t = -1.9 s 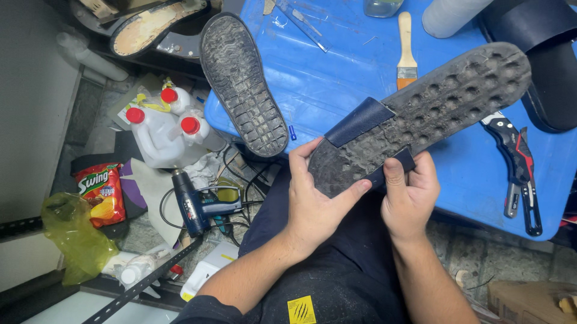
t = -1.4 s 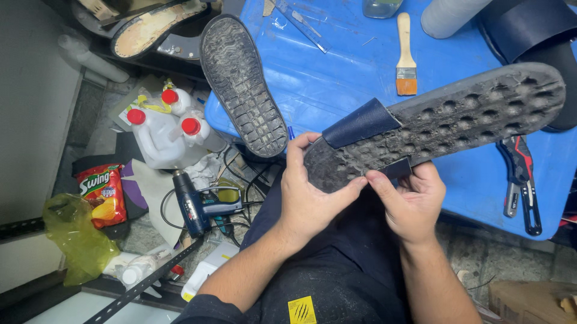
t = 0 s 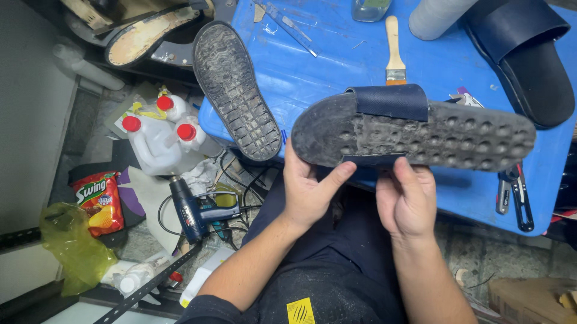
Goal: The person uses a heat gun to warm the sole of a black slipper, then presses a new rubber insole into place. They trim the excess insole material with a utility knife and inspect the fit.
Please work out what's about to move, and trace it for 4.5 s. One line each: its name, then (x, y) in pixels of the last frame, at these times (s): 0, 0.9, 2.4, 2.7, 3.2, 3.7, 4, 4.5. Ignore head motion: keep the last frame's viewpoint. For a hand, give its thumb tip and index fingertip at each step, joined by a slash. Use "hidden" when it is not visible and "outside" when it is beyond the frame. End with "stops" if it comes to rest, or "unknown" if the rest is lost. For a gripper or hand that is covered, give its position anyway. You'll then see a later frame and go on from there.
black slipper with navy strap: (410, 133) (402, 157) (370, 134) (349, 120) (352, 117) (362, 115) (366, 110) (365, 118)
black slipper with navy strap: (521, 47) (521, 47) (521, 47) (521, 47) (541, 53) (497, 96) (488, 96) (510, 80)
left hand: (352, 164)/(317, 124) (354, 157)/(333, 124) (336, 140)/(341, 127) (318, 142)/(341, 122) (336, 160)/(353, 119) (337, 152)/(347, 106) (335, 157)/(349, 103) (341, 150)/(331, 89)
right hand: (402, 159)/(393, 143) (406, 200)/(420, 194) (384, 159)/(421, 134) (468, 102)/(491, 85) (552, 71)/outside (551, 101)/(554, 97) (539, 103)/(534, 100) (485, 120)/(501, 95)

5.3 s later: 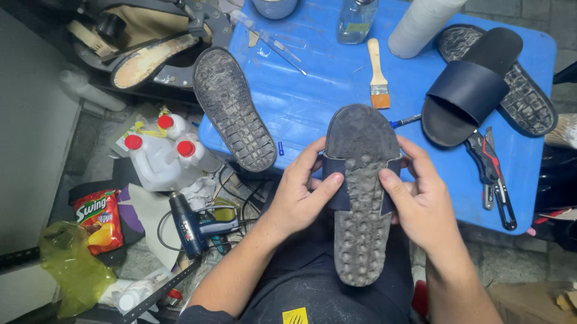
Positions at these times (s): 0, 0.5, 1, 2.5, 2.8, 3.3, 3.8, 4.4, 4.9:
black slipper with navy strap: (362, 193) (363, 201) (367, 195) (370, 194) (377, 194) (400, 164) (403, 160) (400, 158) (396, 158)
left hand: (337, 175)/(337, 141) (351, 176)/(354, 158) (362, 172)/(364, 152) (360, 173)/(363, 157) (365, 170)/(366, 148) (366, 180)/(363, 155) (382, 186)/(360, 166) (389, 189)/(368, 155) (391, 188)/(370, 155)
right hand: (389, 175)/(394, 144) (392, 184)/(383, 174) (391, 189)/(383, 160) (398, 186)/(385, 168) (405, 181)/(394, 162) (429, 171)/(423, 150) (400, 184)/(419, 153) (403, 181)/(411, 158) (411, 179)/(406, 160)

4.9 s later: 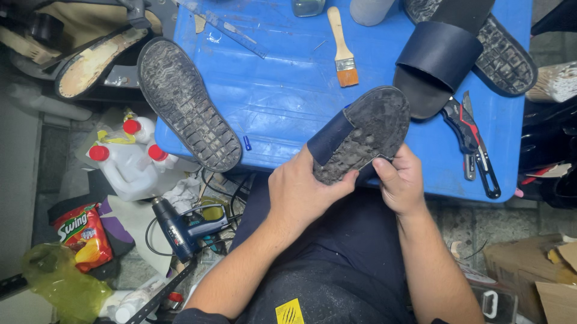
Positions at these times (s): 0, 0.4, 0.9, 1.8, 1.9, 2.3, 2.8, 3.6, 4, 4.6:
black slipper with navy strap: (360, 140) (358, 138) (351, 142) (324, 209) (324, 210) (325, 210) (328, 210) (295, 130) (312, 126) (317, 122)
slim gray and red utility knife: (469, 139) (469, 139) (469, 139) (469, 139) (469, 139) (469, 139) (469, 139) (469, 139) (483, 145) (439, 155)
left hand: (356, 175)/(331, 142) (358, 171)/(329, 144) (351, 173)/(329, 142) (326, 226)/(327, 198) (324, 227)/(320, 203) (324, 229)/(320, 207) (325, 226)/(324, 198) (293, 172)/(270, 163) (316, 171)/(295, 151) (317, 170)/(303, 156)
right hand: (379, 159)/(373, 139) (377, 158)/(371, 139) (391, 163)/(373, 138) (340, 218)/(336, 212) (340, 219)/(335, 214) (340, 220)/(336, 213) (341, 218)/(332, 204) (479, 162)/(474, 144) (477, 169)/(506, 155) unknown

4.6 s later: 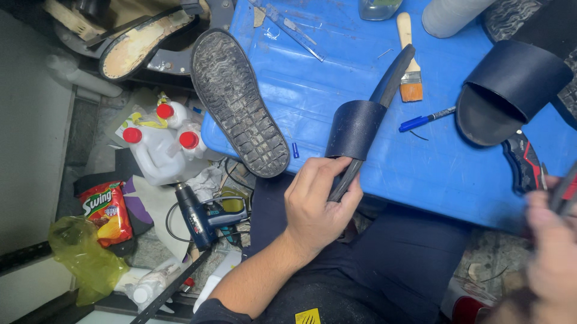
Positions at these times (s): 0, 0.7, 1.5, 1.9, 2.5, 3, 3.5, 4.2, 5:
black slipper with navy strap: (366, 126) (334, 139) (335, 138) (340, 138) (339, 142) (344, 135) (347, 113) (346, 115) (341, 117)
slim gray and red utility knife: (500, 178) (420, 188) (406, 171) (414, 153) (422, 134) (439, 131) (466, 133) (438, 134) (428, 128)
left hand: (357, 174)/(347, 159) (368, 168)/(321, 119) (362, 172)/(320, 144) (363, 166)/(320, 145) (375, 164)/(349, 135) (382, 170)/(374, 133) (393, 146)/(381, 111) (387, 146)/(379, 110) (385, 151)/(375, 113)

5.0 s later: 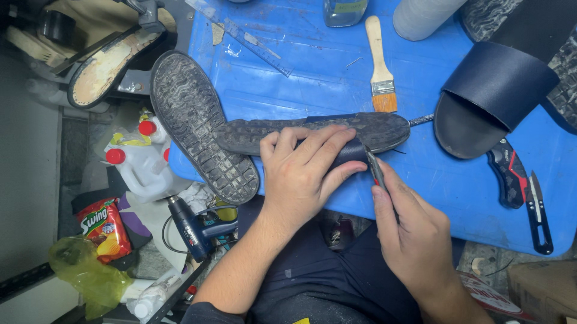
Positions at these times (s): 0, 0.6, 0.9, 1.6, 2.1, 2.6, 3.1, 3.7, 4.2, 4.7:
slim gray and red utility knife: (380, 182) (380, 184) (377, 183) (377, 177) (376, 176) (382, 178) (479, 174) (412, 199) (404, 211) (401, 215)
left hand: (364, 169)/(349, 130) (350, 174)/(349, 133) (351, 174)/(348, 133) (354, 154)/(348, 124) stops
right hand: (375, 189)/(379, 158) (378, 198)/(381, 169) (376, 196)/(378, 167) (375, 186)/(378, 156) (372, 186)/(372, 153) (385, 185)/(391, 154) (435, 191)/(441, 151) (384, 168)/(391, 160) (377, 172)/(384, 165) (374, 175)/(383, 172)

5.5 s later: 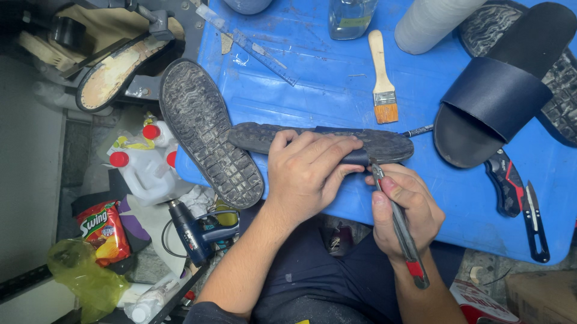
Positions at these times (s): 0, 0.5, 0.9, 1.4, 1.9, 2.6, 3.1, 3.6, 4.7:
slim gray and red utility knife: (401, 225) (400, 225) (407, 225) (403, 218) (399, 220) (398, 218) (425, 231) (396, 219) (381, 202)
right hand: (375, 188)/(383, 182) (376, 188)/(384, 183) (383, 193)/(390, 185) (378, 183)/(387, 176) (378, 186)/(387, 180) (377, 184)/(386, 176) (396, 202)/(407, 190) (397, 206)/(403, 182) (375, 199)/(378, 176)

